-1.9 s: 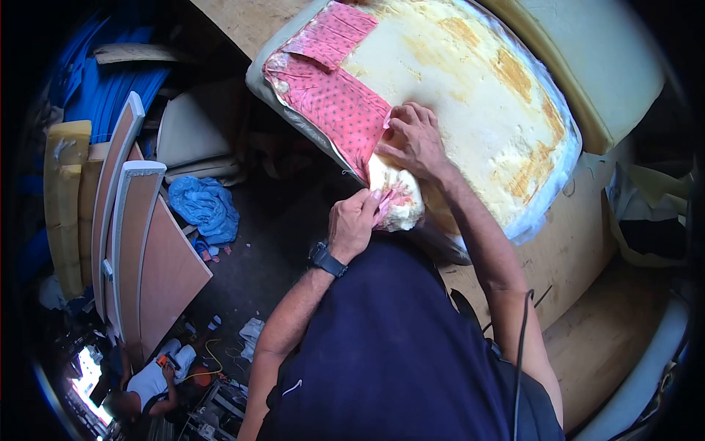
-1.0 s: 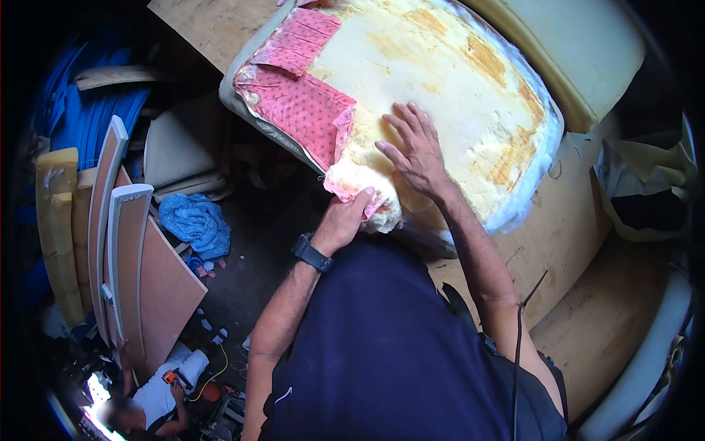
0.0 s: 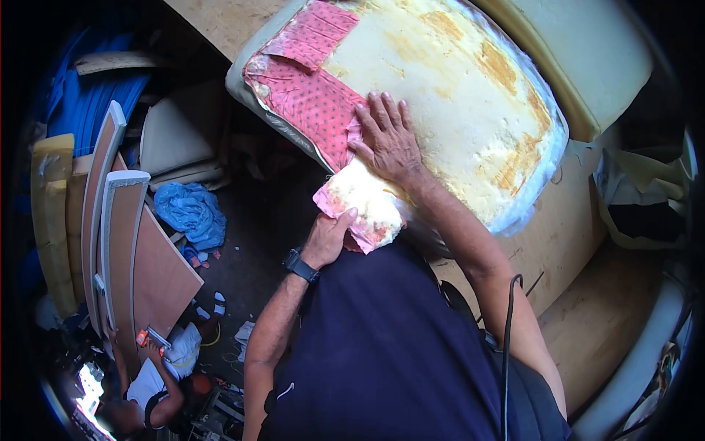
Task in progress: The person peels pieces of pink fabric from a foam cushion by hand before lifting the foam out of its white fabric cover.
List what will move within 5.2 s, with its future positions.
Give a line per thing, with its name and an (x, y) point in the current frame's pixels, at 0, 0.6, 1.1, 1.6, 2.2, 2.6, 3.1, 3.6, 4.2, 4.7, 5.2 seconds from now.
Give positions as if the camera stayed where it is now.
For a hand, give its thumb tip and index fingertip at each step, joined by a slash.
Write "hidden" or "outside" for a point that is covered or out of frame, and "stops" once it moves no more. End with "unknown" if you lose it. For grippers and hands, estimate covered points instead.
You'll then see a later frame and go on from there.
pink fabric strip with foam stuck to it: (361, 206) (353, 199) (354, 196) (348, 199) (344, 199) (330, 201) (336, 195) (341, 192) (347, 208) (339, 190) (340, 187)
left hand: (352, 209)/(358, 201) (339, 201)/(352, 194) (375, 229)/(373, 210) (357, 237)/(361, 221) (356, 233)/(354, 220) (330, 217)/(341, 197) (353, 222)/(352, 208) (364, 231)/(357, 222) (353, 228)/(358, 223) (329, 222)/(332, 209) (341, 197)/(347, 187)
right hand: (351, 144)/(360, 106) (389, 184)/(379, 172) (385, 202)/(378, 188) (384, 179)/(382, 171) (373, 173)/(377, 170) (369, 184)/(367, 166) (358, 205)/(348, 188) (362, 228)/(347, 201) (381, 165)/(379, 163) (410, 168)/(415, 157) (373, 182)/(366, 171)

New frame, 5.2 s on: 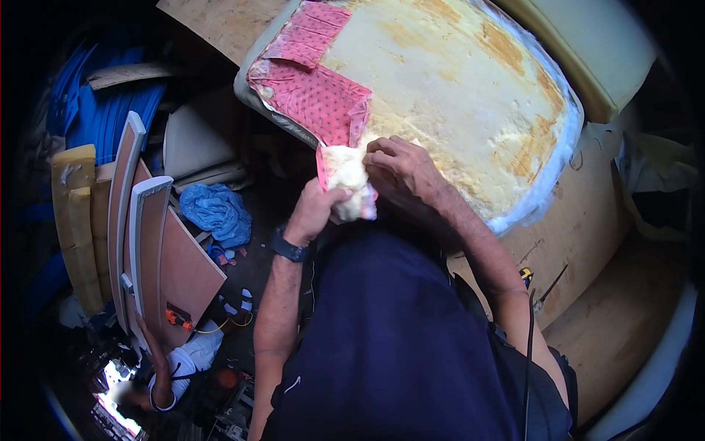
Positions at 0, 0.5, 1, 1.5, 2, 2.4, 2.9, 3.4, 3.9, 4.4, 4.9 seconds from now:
pink fabric strip with foam stuck to it: (346, 180) (340, 162) (338, 156) (342, 149) (332, 143) (332, 135) (324, 141) (321, 137) (328, 143) (329, 144) (248, 147)
left hand: (346, 190)/(354, 180) (343, 182)/(348, 166) (345, 168)/(347, 156) (379, 188)/(367, 193) (358, 166)/(350, 162) (354, 162)/(351, 162) (354, 159)/(352, 158) (369, 162)/(361, 162) (357, 166)/(355, 165) (354, 173)/(348, 178) (236, 174)/(239, 155)
right hand: (377, 173)/(369, 162) (368, 175)/(365, 159) (366, 169)/(363, 154) (369, 159)/(368, 151) (368, 172)/(367, 154) (366, 151)/(369, 145) (366, 163)/(369, 142) (386, 141)/(379, 135) (380, 147)/(378, 138) (370, 153)/(370, 147) (374, 147)/(375, 133)

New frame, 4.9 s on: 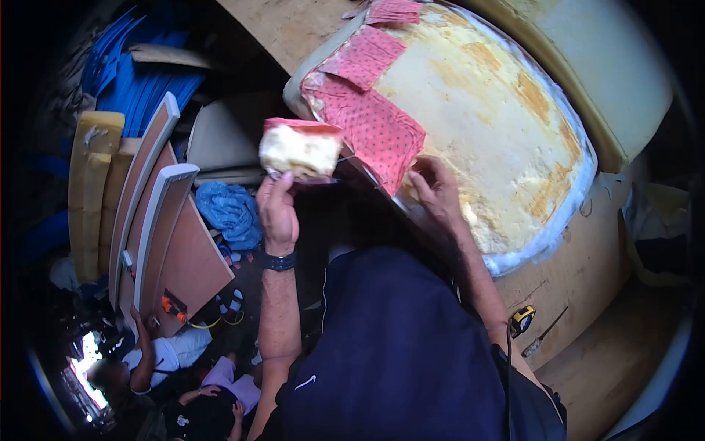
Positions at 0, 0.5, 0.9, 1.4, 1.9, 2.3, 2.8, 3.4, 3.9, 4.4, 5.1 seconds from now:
pink fabric strip with foam stuck to it: (301, 150) (222, 208) (423, 242) (616, 267) (552, 224) (564, 230) (581, 272) stops
left hand: (285, 172)/(290, 156) (192, 234)/(200, 207) (395, 345)/(429, 297) (368, 242)/(385, 223) (415, 181)/(408, 161) (399, 158)/(387, 162) (427, 152)/(415, 137) (394, 133)/(386, 136) (379, 154)/(372, 161) (380, 144)/(370, 156) (374, 174)/(371, 161)
right hand: (411, 174)/(414, 162) (354, 196)/(360, 157) (370, 221)/(365, 190) unknown

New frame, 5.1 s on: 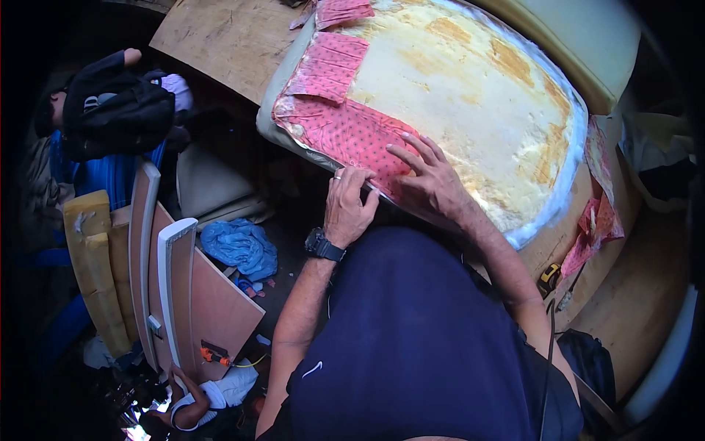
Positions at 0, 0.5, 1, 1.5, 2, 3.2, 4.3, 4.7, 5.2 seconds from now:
pink dotted fabric piece with flaps: (334, 119) (334, 112) (330, 104) (328, 105) (332, 105) (330, 97) (323, 105) (328, 86) (319, 86)
left hand: (376, 189)/(370, 177) (373, 157)/(365, 158) (379, 171)/(372, 176) (355, 166)/(348, 170) (355, 146)/(340, 152) (348, 144)/(334, 149) (345, 157)/(347, 152) (338, 117)/(334, 132) (334, 128)/(327, 148)
right hand: (403, 190)/(392, 177) (416, 152)/(414, 136) (420, 159)/(440, 147) (413, 150)/(434, 141) (380, 165)/(388, 158) (395, 128)/(418, 117) (344, 170)/(352, 170) (340, 172)/(347, 169) (370, 131)/(388, 117)

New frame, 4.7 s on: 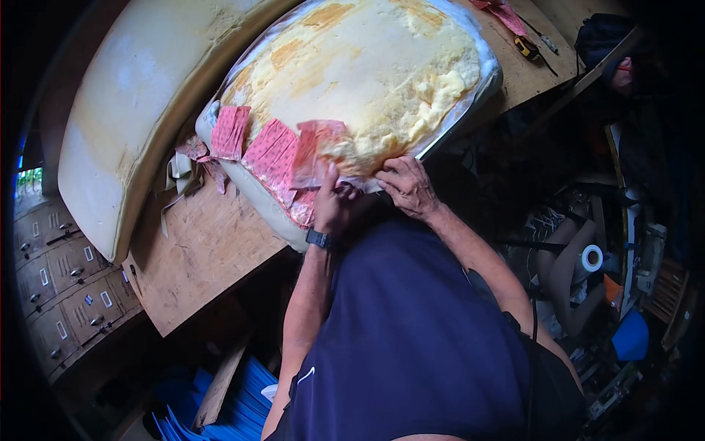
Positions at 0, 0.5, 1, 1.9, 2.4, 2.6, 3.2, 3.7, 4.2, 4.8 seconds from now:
pink dotted fabric piece with flaps: (297, 163) (294, 169) (300, 175) (300, 170) (313, 178) (314, 183) (315, 189) (293, 173) (292, 175) (303, 170)
left hand: (331, 165)/(343, 174) (341, 169)/(355, 187) (358, 186)/(363, 184) (337, 163)/(330, 176) (353, 181)/(348, 194) (346, 199)/(343, 214) (354, 213)/(348, 227) (293, 183)/(309, 166) (368, 197)/(353, 182) (349, 179)/(350, 189)
right hand: (383, 184)/(382, 176) (356, 141)/(349, 120) (351, 147)/(345, 122) (349, 143)/(349, 117) (341, 148)/(341, 109) (340, 144)/(340, 106) (330, 164)/(327, 116) (371, 161)/(363, 142) (360, 177)/(360, 175) (362, 159)/(361, 145)

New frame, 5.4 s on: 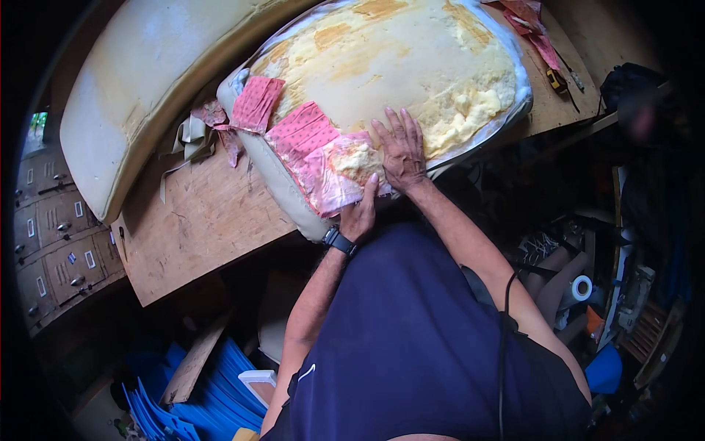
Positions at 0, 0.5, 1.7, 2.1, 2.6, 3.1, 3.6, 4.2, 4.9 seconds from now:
pink dotted fabric piece with flaps: (328, 165) (317, 169) (304, 171) (312, 161) (319, 175) (318, 186) (294, 212) (305, 209) (292, 241)
left hand: (375, 179)/(371, 167) (324, 182)/(335, 180) (257, 174)/(256, 165) (345, 175)/(337, 188) (354, 204)/(355, 217) (345, 228)/(353, 241) (334, 242)/(347, 252) (302, 225)/(323, 210) (291, 258)/(306, 252)
right hand: (385, 142)/(375, 120) (384, 139)/(379, 118) (359, 180)/(353, 161) (362, 186)/(353, 171) (336, 160)/(337, 121) (332, 180)/(330, 136) (337, 178)/(336, 136) (345, 179)/(342, 146) (345, 184)/(340, 158)

